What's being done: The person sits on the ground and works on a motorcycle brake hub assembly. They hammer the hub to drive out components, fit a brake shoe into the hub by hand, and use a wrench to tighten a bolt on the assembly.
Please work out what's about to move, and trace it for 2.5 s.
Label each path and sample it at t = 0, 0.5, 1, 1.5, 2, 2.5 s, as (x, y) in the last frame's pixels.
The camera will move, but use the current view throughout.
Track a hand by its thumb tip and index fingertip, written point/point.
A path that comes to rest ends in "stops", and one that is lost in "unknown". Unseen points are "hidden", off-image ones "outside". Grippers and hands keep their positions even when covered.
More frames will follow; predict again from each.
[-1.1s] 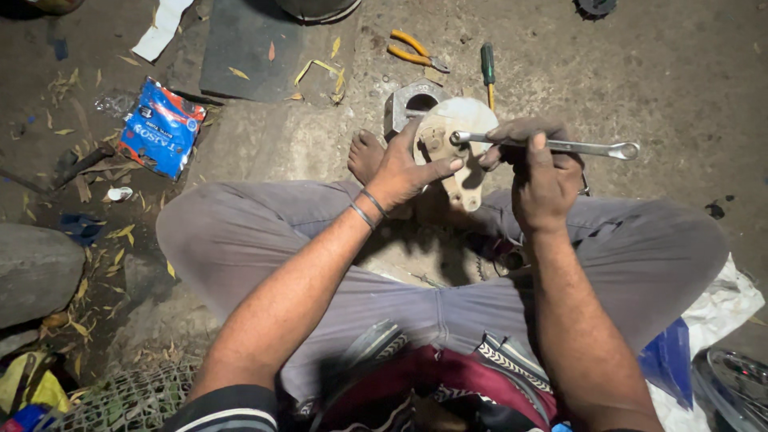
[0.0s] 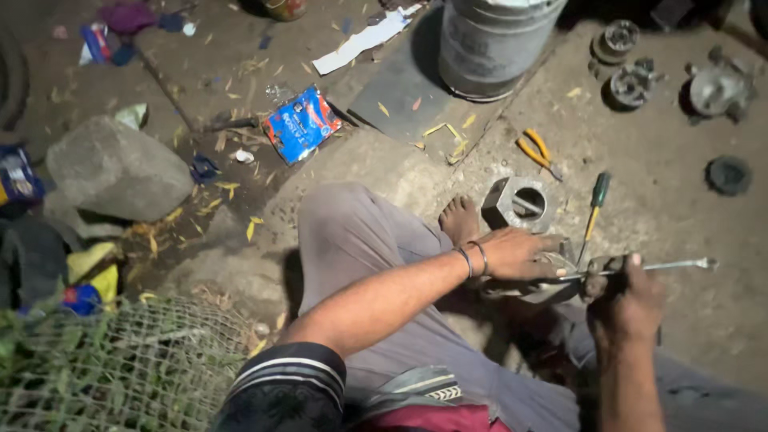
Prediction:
round metal brake plate: (540, 276) (496, 296) (496, 278) (496, 262) (501, 273) (510, 279)
silver ring wrench: (631, 269) (578, 289) (457, 358) (604, 297) (586, 258) (579, 263)
left hand: (557, 275)/(556, 249) (535, 263)/(508, 271) (517, 315)/(495, 291) (513, 218)/(499, 229) (518, 227)/(511, 234) (531, 258)/(510, 253)
right hand: (635, 252)/(618, 263) (666, 284)/(620, 292) (428, 364)/(444, 357) (653, 268)/(618, 286) (661, 245)/(606, 254) (655, 246)/(605, 259)

